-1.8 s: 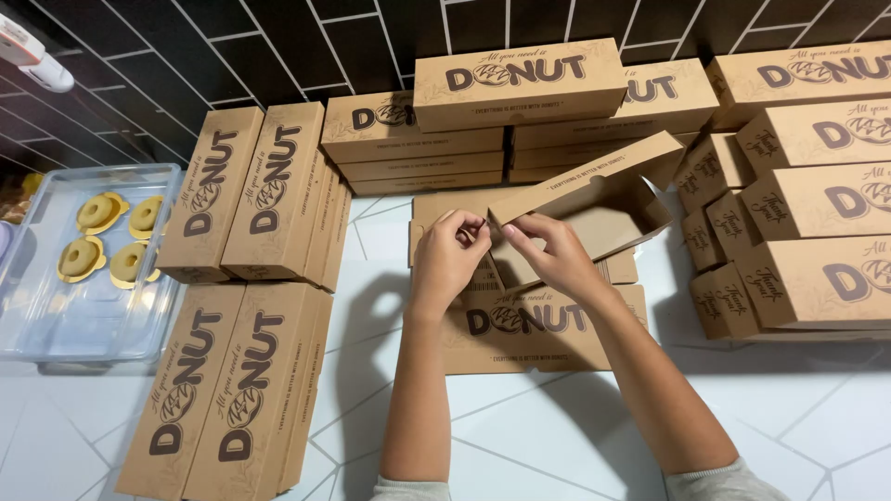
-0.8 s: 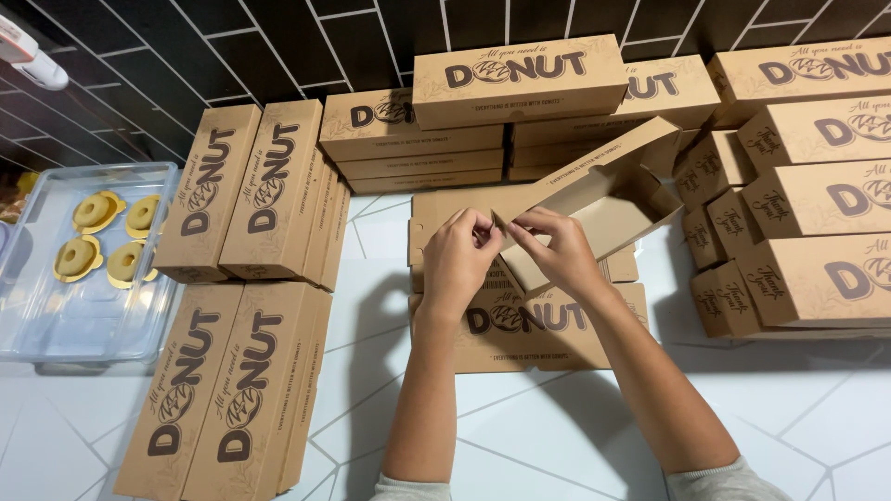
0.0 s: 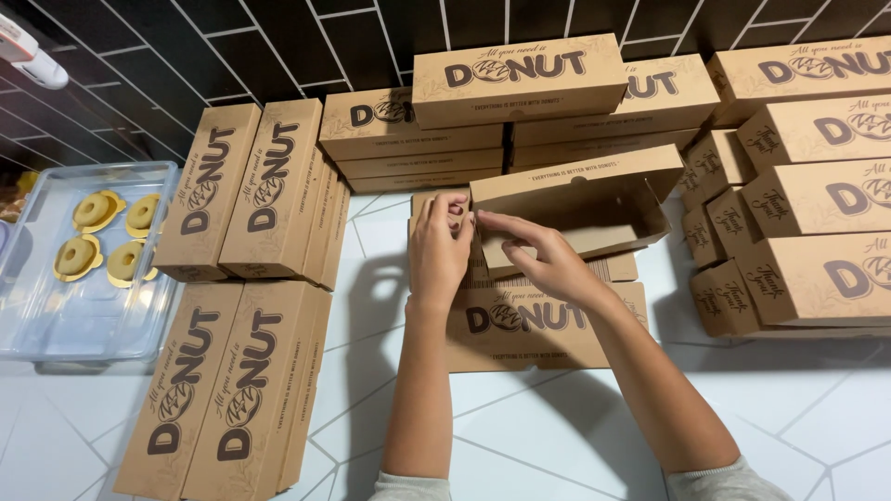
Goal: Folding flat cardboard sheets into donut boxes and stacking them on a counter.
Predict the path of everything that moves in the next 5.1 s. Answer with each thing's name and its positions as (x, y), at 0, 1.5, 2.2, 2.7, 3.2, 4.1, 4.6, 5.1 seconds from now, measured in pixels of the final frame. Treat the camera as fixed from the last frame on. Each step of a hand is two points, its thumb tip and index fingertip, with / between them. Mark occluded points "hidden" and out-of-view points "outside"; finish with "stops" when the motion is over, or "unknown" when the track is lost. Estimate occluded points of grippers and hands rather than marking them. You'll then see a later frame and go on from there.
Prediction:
brown cardboard donut box: (575, 210) (524, 222) (517, 230) (516, 235) (519, 234) (522, 249) (499, 277) (207, 382)
left hand: (466, 218)/(461, 202) (420, 210)/(414, 190) (435, 242)/(428, 220) (442, 259)/(429, 236) (435, 257)/(424, 243) (436, 281)/(420, 243) (408, 328)/(387, 289) outside/(102, 484)
right hand: (509, 244)/(479, 216) (632, 192)/(624, 165) (621, 238)/(606, 210) (601, 252)/(600, 222) (611, 244)/(617, 215) (617, 243)/(615, 220) (634, 246)/(615, 220) (632, 243)/(609, 223)

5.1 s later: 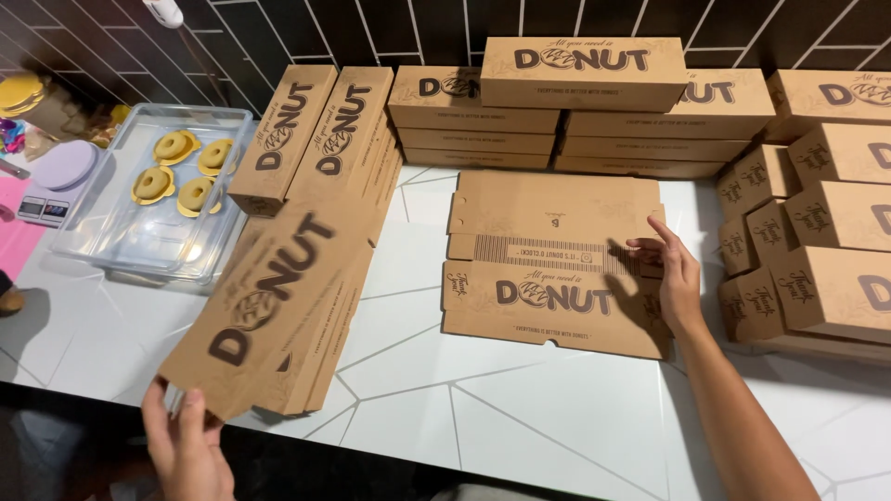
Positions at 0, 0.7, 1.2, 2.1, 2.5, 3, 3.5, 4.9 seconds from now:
brown cardboard donut box: (262, 301) (230, 298) (232, 296) (222, 291) stops
flat cardboard donut box sheet: (554, 257) (554, 257) (554, 257) (554, 257) (554, 257) (569, 248) (572, 235) (567, 261)
left hand: (195, 395)/(164, 369) (154, 397)/(146, 378) (202, 400)/(144, 381) (209, 384)/(127, 399) (525, 356)/(519, 317) (528, 334)/(527, 320) (466, 300)/(492, 276) (535, 371)/(534, 328)
right hand: (670, 239)/(649, 220) (672, 240)/(650, 221) (674, 241)/(650, 221) (670, 241)/(650, 222) (604, 268)/(602, 260) (579, 345)/(576, 332) (645, 335)/(631, 309) (667, 200)/(680, 177)

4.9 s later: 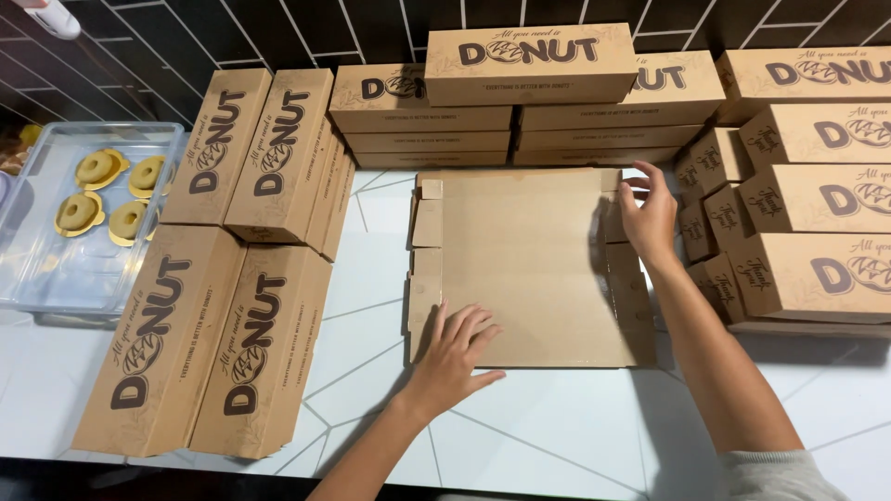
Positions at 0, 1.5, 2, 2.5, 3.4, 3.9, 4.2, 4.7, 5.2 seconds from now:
flat cardboard donut box sheet: (526, 264) (521, 238) stops
left hand: (506, 373)/(502, 329) (471, 322)/(483, 304) (495, 341)/(493, 304) (493, 339)/(491, 304) (493, 340)/(490, 303) (479, 333)/(457, 289) (500, 339)/(477, 293) (514, 334)/(493, 286) (518, 335)/(505, 286)
right hand: (625, 187)/(636, 162) (597, 295)/(594, 279) (513, 342)/(532, 292) (523, 340)/(542, 292) (504, 338)/(518, 289) (536, 326)/(559, 282) (535, 325)/(558, 283) (530, 322)/(554, 282) (528, 330)/(549, 283)

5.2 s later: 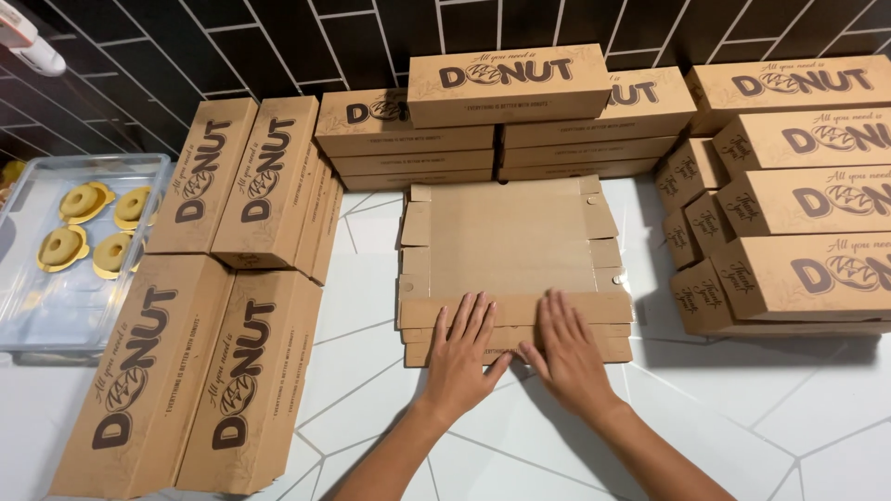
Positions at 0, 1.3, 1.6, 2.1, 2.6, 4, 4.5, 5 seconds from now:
left hand: (512, 352)/(496, 303) (503, 367)/(495, 307) (513, 362)/(497, 306) (522, 369)/(495, 313) (479, 342)/(447, 300) (513, 363)/(503, 312) stops
right hand: (522, 346)/(540, 297) (492, 367)/(502, 315) (520, 344)/(544, 301) (540, 340)/(566, 298) (539, 340)/(567, 300) (501, 357)/(514, 309) (501, 357)/(506, 311) (508, 352)/(513, 309)

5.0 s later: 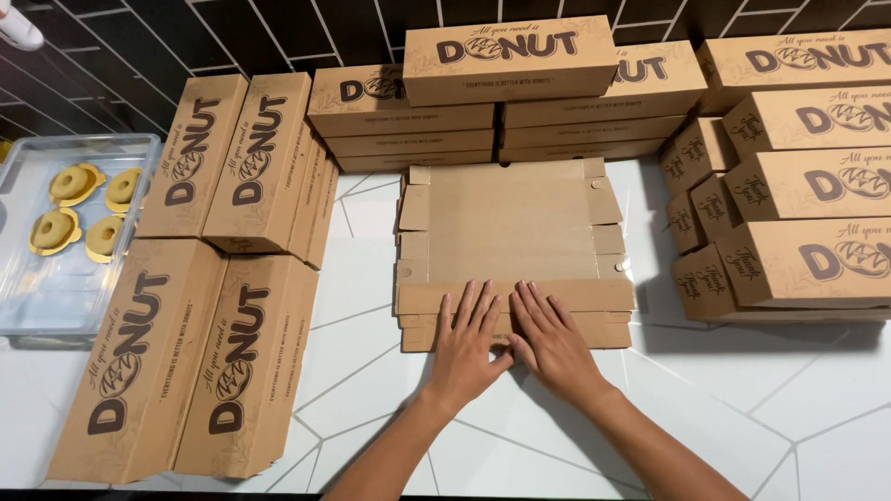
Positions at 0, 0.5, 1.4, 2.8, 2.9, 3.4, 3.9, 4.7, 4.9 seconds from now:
left hand: (511, 350)/(501, 301) (511, 344)/(490, 297) (506, 338)/(494, 297) (514, 342)/(503, 297) (511, 342)/(501, 297) (509, 338)/(496, 293) (486, 334)/(485, 291) (490, 331)/(476, 287) (513, 345)/(506, 298)
right hand: (506, 338)/(512, 295) (509, 340)/(512, 297) (511, 338)/(510, 297) (524, 327)/(540, 284) (507, 337)/(511, 295) (513, 336)/(508, 298) (518, 337)/(514, 296) (517, 336)/(515, 295) (524, 334)/(521, 294)

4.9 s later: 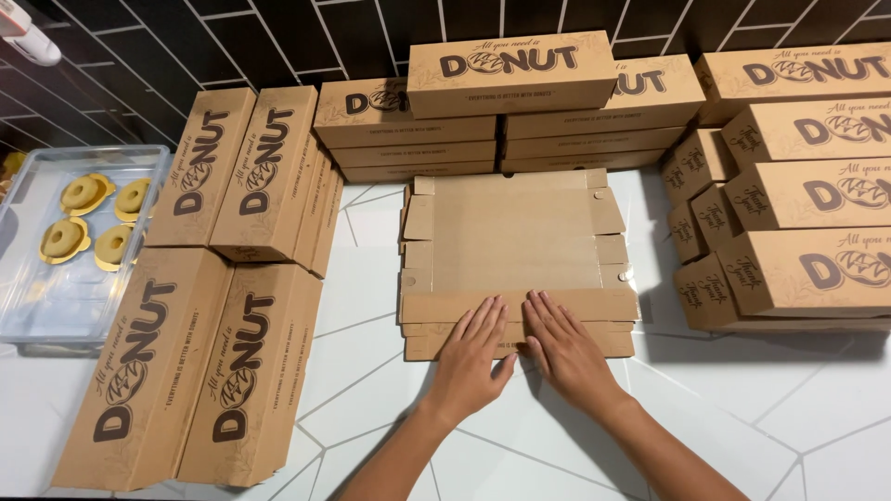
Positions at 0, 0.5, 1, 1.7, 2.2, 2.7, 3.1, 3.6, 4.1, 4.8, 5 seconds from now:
left hand: (516, 353)/(510, 306) (518, 353)/(507, 306) (518, 351)/(507, 306) (483, 338)/(458, 290) (470, 334)/(451, 292) (514, 354)/(489, 301) (514, 352)/(494, 304) stops
right hand: (528, 342)/(524, 302) (535, 340)/(539, 299) (544, 333)/(554, 294) (512, 349)/(511, 305) (513, 348)/(510, 305) (544, 334)/(550, 294) (532, 337)/(534, 295) (540, 333)/(549, 292) (557, 325)/(574, 286) (516, 345)/(515, 304) (549, 332)/(564, 293)

